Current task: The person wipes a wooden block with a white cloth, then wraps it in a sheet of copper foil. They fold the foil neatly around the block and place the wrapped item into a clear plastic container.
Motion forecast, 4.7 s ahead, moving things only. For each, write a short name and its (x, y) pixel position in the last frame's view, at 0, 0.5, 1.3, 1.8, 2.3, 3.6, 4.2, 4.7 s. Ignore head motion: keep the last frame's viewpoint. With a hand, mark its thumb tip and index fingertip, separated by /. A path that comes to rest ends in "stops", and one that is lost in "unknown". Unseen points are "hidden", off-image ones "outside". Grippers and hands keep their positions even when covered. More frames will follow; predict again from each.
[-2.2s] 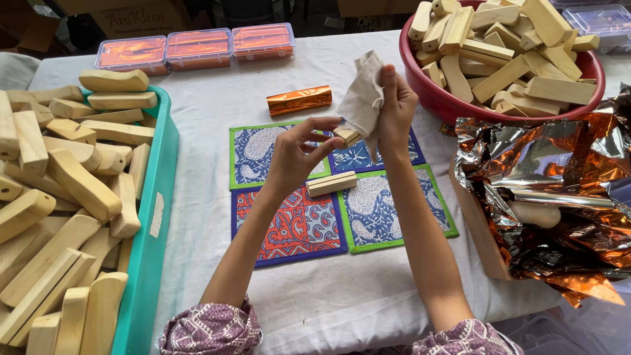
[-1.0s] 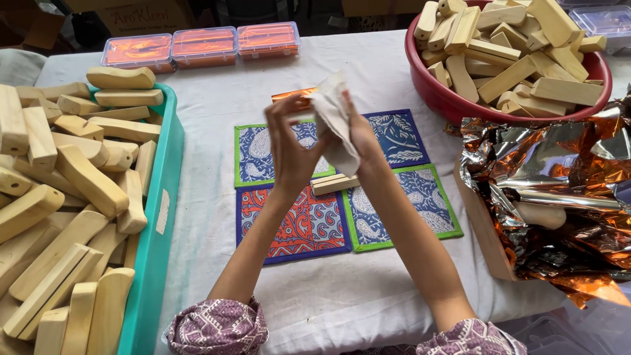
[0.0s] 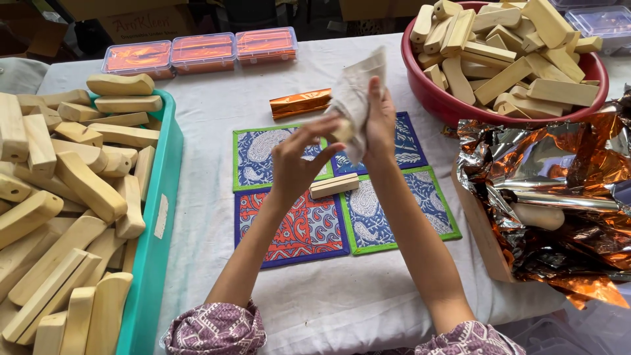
white cloth: (355, 99) (354, 90) (313, 124) (371, 84) (312, 106) (362, 94) (321, 114) (344, 84)
slotted wooden block: (349, 120) (349, 132) (295, 99) (357, 114) hidden (358, 129) (335, 122) (314, 115)
left hand: (344, 147)/(337, 125) (344, 155)/(329, 121) (309, 119)/(257, 73) (341, 146)/(343, 123) (320, 123)/(272, 77) (352, 156)/(350, 126) (320, 139)/(286, 96) (318, 121)/(310, 103)
right hand: (375, 78)/(354, 83) (373, 80)/(363, 77) (317, 109)/(311, 94) (386, 70)/(377, 62) (325, 101)/(337, 78) (378, 84)/(357, 88) (332, 101)/(320, 100) (356, 86)/(345, 89)

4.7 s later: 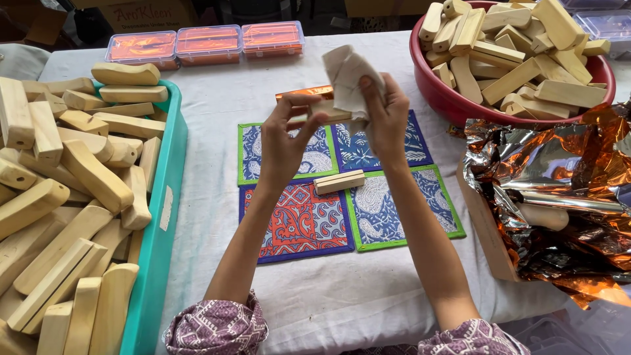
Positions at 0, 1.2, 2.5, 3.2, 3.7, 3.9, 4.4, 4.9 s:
white cloth: (352, 82) (389, 72) (377, 88) (375, 86) (360, 86) (343, 97) (360, 88) (367, 92)
slotted wooden block: (323, 112) (324, 156) stops
slotted wooden block: (339, 182) (335, 113) (361, 127) (348, 104) (361, 134) (332, 117) (333, 103) (350, 120)
left hand: (326, 118)/(318, 100) (335, 128)/(325, 109) (354, 144)/(339, 106) (338, 131)/(319, 94) (354, 155)/(354, 137) (346, 145)/(328, 93) (332, 123)/(290, 75) (345, 151)/(318, 90)
right hand: (364, 85)/(353, 87) (416, 75)/(392, 64) (389, 79)/(382, 70) (385, 79)/(370, 82) (369, 90)/(377, 71) (341, 110)/(353, 86) (362, 91)/(352, 92) (375, 81)/(352, 73)

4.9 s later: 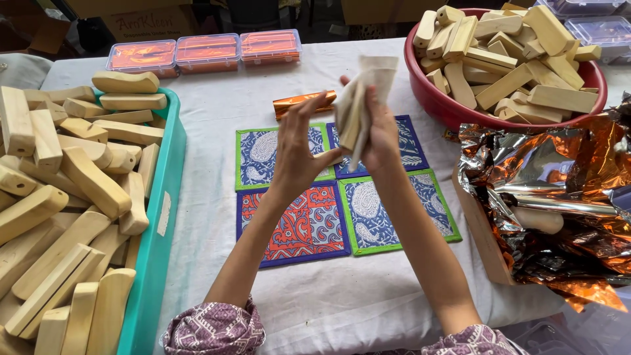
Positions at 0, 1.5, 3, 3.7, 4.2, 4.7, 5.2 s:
white cloth: (369, 97) (323, 110) (508, 80) stops
slotted wooden block: (352, 123) (309, 109) (330, 127) (356, 151) (366, 150) (359, 155) (352, 158)
left hand: (347, 155)/(321, 94) (340, 138)/(285, 88) (354, 162)/(304, 103) (337, 181)/(309, 146) (331, 189)/(314, 162) (330, 184)/(324, 175) (339, 183)/(338, 172)
right hand: (376, 86)/(354, 78) (326, 108)/(317, 103) (359, 81)/(361, 56) (346, 163)/(357, 131) (359, 159)/(369, 128) (355, 167)/(363, 135) (350, 173)/(357, 142)

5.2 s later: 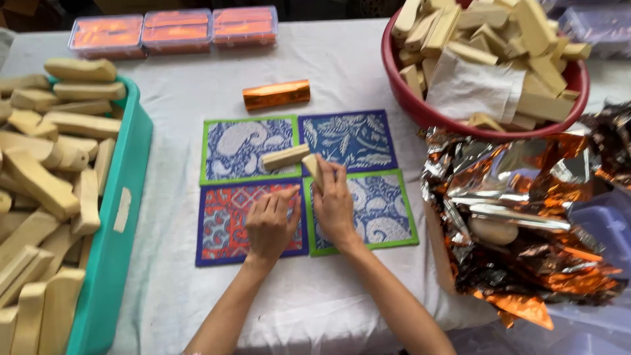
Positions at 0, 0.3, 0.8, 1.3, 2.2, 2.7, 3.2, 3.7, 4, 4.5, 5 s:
slotted wooden block: (286, 157) (286, 157) (291, 169) (298, 197) (294, 192) (299, 188) (302, 191) (304, 190) (308, 180) (300, 186) (301, 189)
slotted wooden block: (314, 171) (316, 176) (329, 174) (333, 167) (310, 189) (314, 187) (311, 189) (313, 192) (316, 184) (301, 195) (302, 198)
left hand: (297, 197)/(296, 187) (293, 214)/(290, 207) (293, 175)/(287, 157) (286, 181)/(283, 177) (297, 184)/(284, 168) (295, 186)/(289, 165) (307, 194)/(300, 175) (306, 194)/(299, 169) (317, 204)/(303, 173) (292, 202)/(286, 178) (287, 203)/(289, 179)
right hand: (314, 185)/(319, 154) (312, 180)/(321, 154) (336, 166)/(334, 151) (336, 162)/(334, 150) (317, 180)/(313, 164) (320, 178)/(316, 162) (316, 180)/(315, 160) (311, 190)/(312, 165) (315, 181)/(322, 156) (312, 198)/(313, 172) (315, 205)/(313, 178)

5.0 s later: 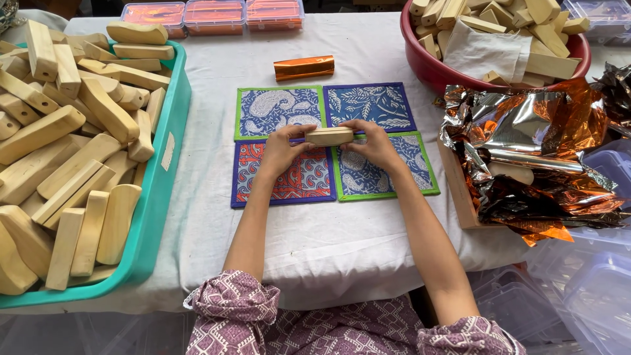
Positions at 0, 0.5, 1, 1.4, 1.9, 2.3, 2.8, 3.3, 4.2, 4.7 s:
left hand: (314, 149)/(317, 126) (318, 149)/(315, 122) (319, 148)/(317, 127) (323, 150)/(315, 126) (321, 132)/(314, 125) (316, 132)/(311, 126) (315, 132)/(311, 122) stops
right hand: (340, 150)/(338, 126) (344, 151)/(344, 128) (343, 152)/(343, 128) (344, 140)/(356, 107) (482, 24)/(498, 15) (510, 61)/(526, 54) (502, 176)/(500, 162) (518, 126)/(515, 117) (522, 139)/(520, 136) (531, 137)/(534, 134)

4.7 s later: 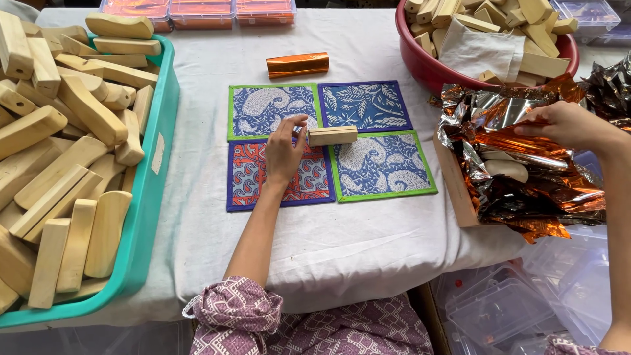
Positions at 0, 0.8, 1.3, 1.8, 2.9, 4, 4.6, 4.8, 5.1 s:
copper foil sheet: hidden hidden (527, 148) (530, 140) (433, 49) (344, 138) (278, 126) (260, 140) (265, 140)
left hand: (305, 129)/(306, 118) (305, 129)/(306, 118) (305, 128)/(306, 117) (306, 129)/(306, 119) (305, 122)/(303, 116) (316, 133)/(315, 132) (227, 113)/(237, 117) (233, 108)/(235, 117) (260, 77)/(250, 79)
right hand: (519, 134)/(521, 132) (536, 96)/(572, 116) (506, 153)/(513, 143) (515, 141)/(525, 132) (423, 15)/(420, 6) (375, 107)/(373, 105) (341, 142)/(346, 110) (339, 153)/(338, 128) (342, 150)/(344, 127)

